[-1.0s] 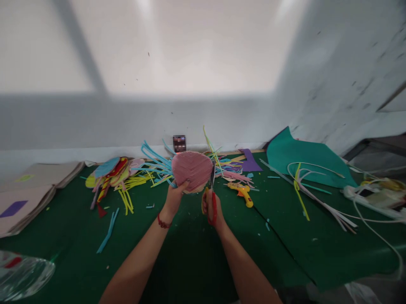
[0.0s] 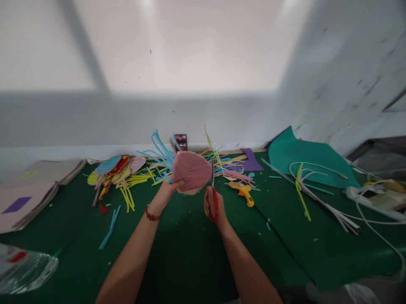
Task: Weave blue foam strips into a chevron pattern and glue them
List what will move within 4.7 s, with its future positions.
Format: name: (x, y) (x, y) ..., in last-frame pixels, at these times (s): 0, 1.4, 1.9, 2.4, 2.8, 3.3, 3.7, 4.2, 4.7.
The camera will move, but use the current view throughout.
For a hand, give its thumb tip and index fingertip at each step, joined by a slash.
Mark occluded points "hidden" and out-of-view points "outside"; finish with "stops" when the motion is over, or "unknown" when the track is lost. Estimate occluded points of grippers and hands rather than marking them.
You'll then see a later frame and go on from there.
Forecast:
pink and blue woven foam piece: (192, 171) (195, 179) (180, 167) (182, 166) (186, 166) (191, 167) (192, 167) (188, 166) (186, 166)
red and yellow handled scissors: (213, 190) (226, 189) (206, 190) (207, 190) stops
left hand: (186, 181)/(186, 173) (186, 186)/(187, 176) (173, 176)/(172, 165) (175, 176)/(173, 166) (180, 177)/(177, 168) (185, 178)/(183, 171) (186, 178)/(183, 171) (183, 177)/(180, 169) (181, 177)/(177, 167)
right hand: (209, 186)/(206, 197) (220, 184)/(214, 192) (201, 192)/(200, 200) (200, 191)/(201, 199) (204, 189)/(202, 197) (208, 189)/(201, 194) (208, 188)/(204, 196) (205, 190)/(207, 199) (206, 191)/(200, 195)

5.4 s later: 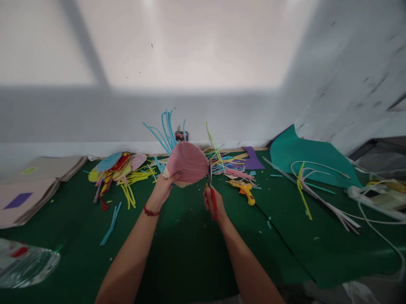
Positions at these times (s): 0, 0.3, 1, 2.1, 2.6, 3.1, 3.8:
pink and blue woven foam piece: (187, 164) (187, 163) (186, 164) (189, 167) (214, 183) (211, 181) (184, 166)
red and yellow handled scissors: (211, 187) (210, 188) (213, 187) hidden hidden (233, 185) (210, 187)
left hand: (182, 175)/(178, 165) (182, 175)/(179, 165) (182, 175)/(178, 165) (188, 178)/(190, 170) (202, 197)/(213, 192) (198, 185)/(202, 177) (176, 172)/(173, 161)

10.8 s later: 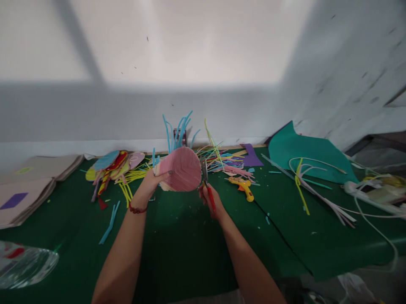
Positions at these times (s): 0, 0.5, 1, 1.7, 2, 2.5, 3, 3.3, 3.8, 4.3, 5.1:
pink and blue woven foam piece: (181, 170) (200, 179) (201, 176) (188, 166) (193, 169) (195, 170) (191, 169) (194, 170) (193, 169) (193, 170) (187, 169)
red and yellow handled scissors: (207, 186) (226, 183) (224, 184) (210, 185) (212, 186) (215, 186) (214, 185) (215, 185) (214, 185) (215, 185) (211, 186)
left hand: (172, 174)/(171, 165) (184, 171)/(190, 171) (199, 180)/(198, 175) (183, 169)/(182, 164) (187, 171)/(186, 168) (190, 173)/(189, 168) (187, 171)/(185, 166) (188, 172)/(186, 167) (187, 171)/(185, 166) (188, 172)/(187, 168) (181, 171)/(179, 165)
right hand: (204, 187)/(200, 191) (212, 182)/(213, 176) (211, 181)/(213, 180) (203, 185)/(201, 189) (206, 184)/(203, 189) (210, 182)/(207, 190) (209, 183)/(207, 191) (212, 183)/(205, 189) (210, 183)/(204, 188) (212, 183)/(206, 190) (207, 185)/(201, 190)

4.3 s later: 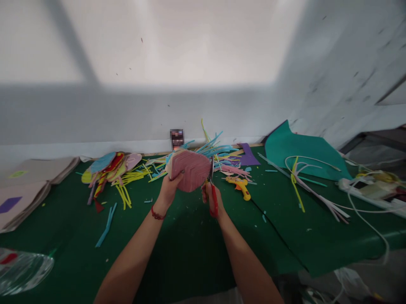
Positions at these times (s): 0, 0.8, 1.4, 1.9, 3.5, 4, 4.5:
pink and blue woven foam piece: (190, 171) (184, 170) (183, 170) (173, 165) (177, 170) (176, 170) (183, 162)
left hand: (184, 173)/(183, 168) (177, 171)/(175, 165) (177, 172)/(175, 165) (166, 166)/(164, 160) (170, 171)/(169, 167) (168, 170)/(167, 166) (179, 171)/(177, 165)

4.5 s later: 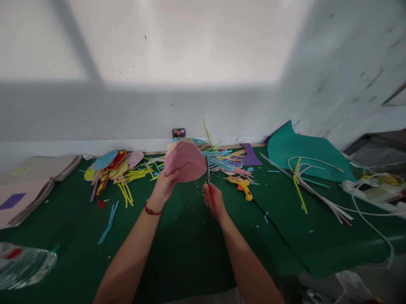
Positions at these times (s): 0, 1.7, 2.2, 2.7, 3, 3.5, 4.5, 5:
pink and blue woven foam piece: (185, 161) (180, 164) (180, 167) (179, 166) (180, 168) (181, 168) (181, 169) (184, 173)
left hand: (181, 171)/(178, 164) (173, 170)/(171, 161) (172, 173)/(171, 165) (172, 173)/(170, 165) (174, 174)/(172, 165) (174, 174)/(172, 166) (174, 174)/(173, 166) (177, 176)/(176, 167)

